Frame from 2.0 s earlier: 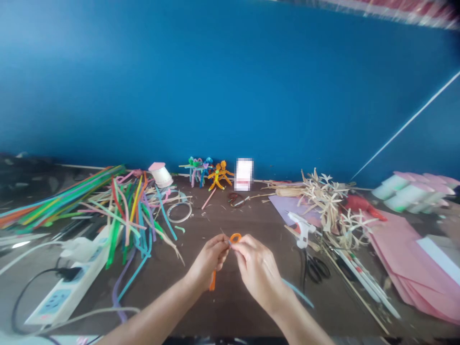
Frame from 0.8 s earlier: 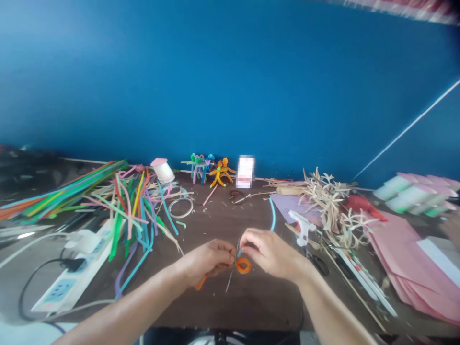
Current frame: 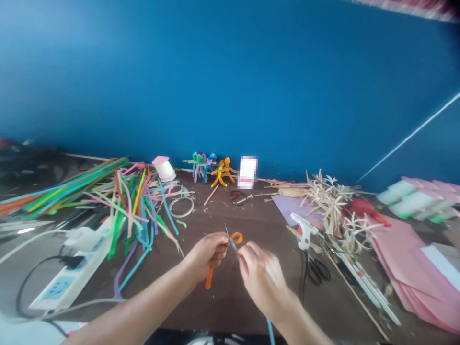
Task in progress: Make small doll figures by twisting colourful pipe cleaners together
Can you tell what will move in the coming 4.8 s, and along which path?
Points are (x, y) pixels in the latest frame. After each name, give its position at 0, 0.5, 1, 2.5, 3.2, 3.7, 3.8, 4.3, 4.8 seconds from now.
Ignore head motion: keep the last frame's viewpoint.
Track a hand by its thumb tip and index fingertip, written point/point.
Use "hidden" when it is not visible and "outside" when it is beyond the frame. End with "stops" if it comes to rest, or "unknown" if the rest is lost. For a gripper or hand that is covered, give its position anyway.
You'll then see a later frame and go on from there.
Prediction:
orange pipe cleaner doll body with looped head: (229, 244) (235, 249) (238, 248) (243, 264) (239, 257) (234, 249) (233, 246) (234, 238) (238, 243)
light blue pipe cleaner: (264, 309) (266, 291) (276, 290) (255, 224) (252, 198) (245, 238) (209, 263) (272, 278) (268, 249)
left hand: (229, 242)/(222, 245) (235, 250)/(233, 253) (242, 245)/(240, 252) (244, 264)/(244, 269) (237, 257)/(239, 265) (239, 248)/(234, 256) (238, 243)/(233, 252) (239, 232)/(233, 243) (241, 242)/(235, 249)
right hand: (246, 256)/(240, 262) (250, 250)/(244, 249) (243, 250)/(245, 251) (251, 259)/(251, 265) (247, 253)/(244, 258) (242, 246)/(238, 248) (243, 244)/(238, 246) (248, 244)/(244, 245) (251, 243)/(250, 247)

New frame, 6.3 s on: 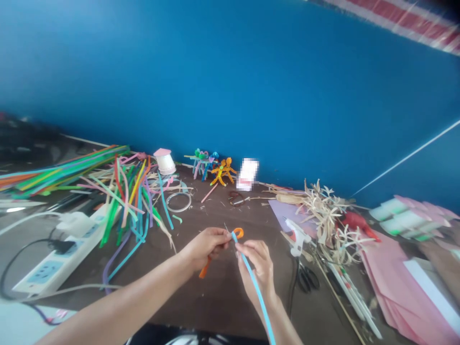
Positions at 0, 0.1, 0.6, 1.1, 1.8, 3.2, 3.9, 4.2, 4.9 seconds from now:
orange pipe cleaner doll body with looped head: (230, 240) (230, 239) (231, 241) (236, 260) (228, 252) (228, 242) (234, 252) (233, 261) (228, 254)
light blue pipe cleaner: (256, 286) (263, 284) (281, 271) (258, 238) (259, 257) (257, 279) (251, 246) (260, 239) (239, 281)
left hand: (235, 234)/(227, 243) (235, 236)/(227, 243) (234, 237)/(228, 241) (239, 264)/(233, 266) (228, 255)/(226, 264) (231, 236)/(221, 245) (236, 251)/(234, 258) (235, 266)/(229, 270) (232, 257)/(227, 265)
right hand: (242, 253)/(235, 247) (244, 253)/(235, 247) (245, 250)/(242, 247) (248, 246)/(246, 243) (242, 254)/(235, 248) (240, 261)/(235, 251) (247, 250)/(247, 258) (247, 249)/(246, 254) (244, 265)/(237, 263)

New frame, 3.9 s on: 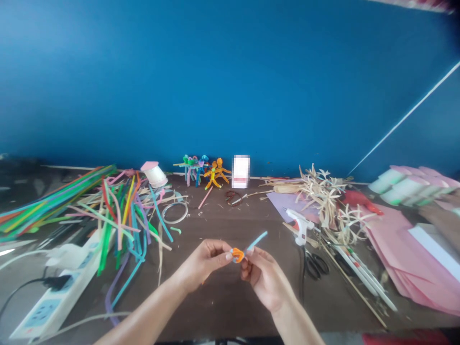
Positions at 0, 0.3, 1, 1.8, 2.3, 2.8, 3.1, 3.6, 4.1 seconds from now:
orange pipe cleaner doll body with looped head: (234, 255) (235, 264) (230, 258) (234, 253) (233, 252) (233, 257) (233, 260) (232, 265) (237, 248)
light blue pipe cleaner: (252, 245) (259, 237) (243, 284) (251, 292) (255, 283) (259, 260) (255, 254) (254, 251) (255, 238)
left hand: (235, 254)/(235, 261) (237, 269)/(233, 274) (234, 260)/(231, 269) (233, 257)/(231, 266) (236, 245)/(230, 263) (234, 249)/(233, 263) (234, 252)/(236, 267) (239, 251)/(237, 275) (244, 251)/(243, 237)
right hand: (247, 251)/(249, 259) (247, 250)/(247, 255) (245, 267)/(237, 267) (248, 277)/(239, 272) (248, 272)/(239, 266) (250, 260)/(248, 262) (247, 257)/(243, 247) (244, 258)/(240, 255) (244, 239)/(243, 238)

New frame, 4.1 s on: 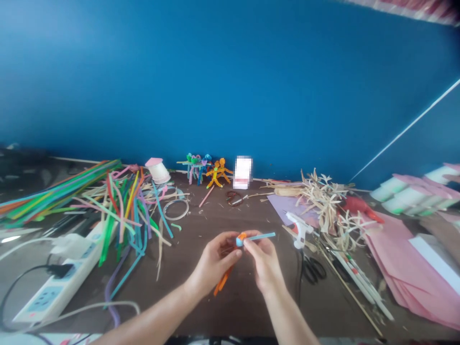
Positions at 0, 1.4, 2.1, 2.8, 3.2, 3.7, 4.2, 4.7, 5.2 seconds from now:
light blue pipe cleaner: (254, 239) (254, 250) (253, 255) (251, 259) (251, 259) (253, 256) (252, 259) (250, 249) (247, 246)
left hand: (243, 251)/(242, 236) (239, 258)/(244, 247) (239, 265)/(248, 243) (237, 258)/(245, 245) (235, 256)/(244, 242) (238, 250)/(246, 245) (235, 242)/(242, 242) (231, 236)/(231, 246) (230, 239)/(230, 247)
right hand: (244, 239)/(242, 238) (244, 246)/(242, 242) (248, 247)/(248, 242) (245, 250)/(244, 245) (243, 247)/(244, 244) (247, 246)/(246, 240) (242, 248)/(243, 253) (244, 245)/(243, 252) (244, 245)/(245, 250)

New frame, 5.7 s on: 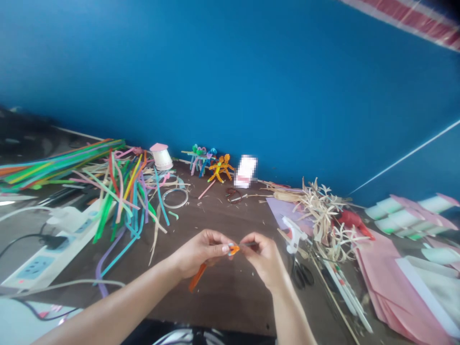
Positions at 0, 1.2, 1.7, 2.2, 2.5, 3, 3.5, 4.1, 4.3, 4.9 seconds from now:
light blue pipe cleaner: (236, 246) (234, 253) (230, 249) (227, 251) (224, 244) (221, 241) (225, 240) (226, 241) (227, 242) (226, 249)
left hand: (231, 248)/(235, 251) (236, 260)/(236, 256) (235, 256)/(237, 248) (237, 262)/(238, 250) (233, 257)/(235, 243) (230, 254)/(232, 242) (232, 254)/(236, 243) (232, 253)/(234, 247) (232, 255)/(234, 247) (234, 264)/(232, 252)
right hand: (239, 246)/(241, 247) (241, 253)/(233, 252) (242, 262)/(236, 247) (240, 258)/(239, 251) (237, 254)/(237, 247) (234, 252)/(232, 246) (235, 253)/(236, 251) (236, 253)/(239, 254) (235, 254)/(239, 257) (235, 258)/(237, 257)

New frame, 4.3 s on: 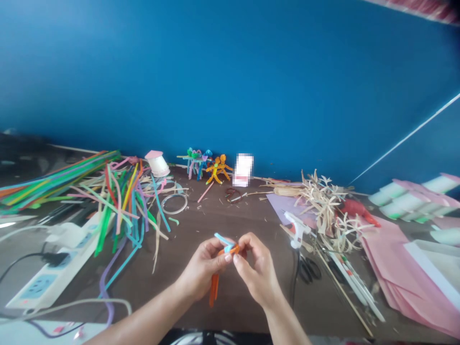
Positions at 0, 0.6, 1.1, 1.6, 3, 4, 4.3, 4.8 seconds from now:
light blue pipe cleaner: (226, 243) (226, 251) (227, 255) (230, 249) (231, 252) (232, 244) (232, 245) (232, 249)
left hand: (232, 256)/(235, 248) (235, 265)/(233, 254) (236, 269)/(236, 260) (239, 263)/(239, 258) (235, 259)/(239, 257) (231, 246)/(229, 250) (228, 243)/(229, 250) (228, 248)/(230, 250)
right hand: (236, 255)/(240, 258) (236, 259)/(238, 258) (238, 263)/(238, 267) (237, 257)/(233, 241) (238, 250)/(232, 255) (243, 250)/(239, 251) stops

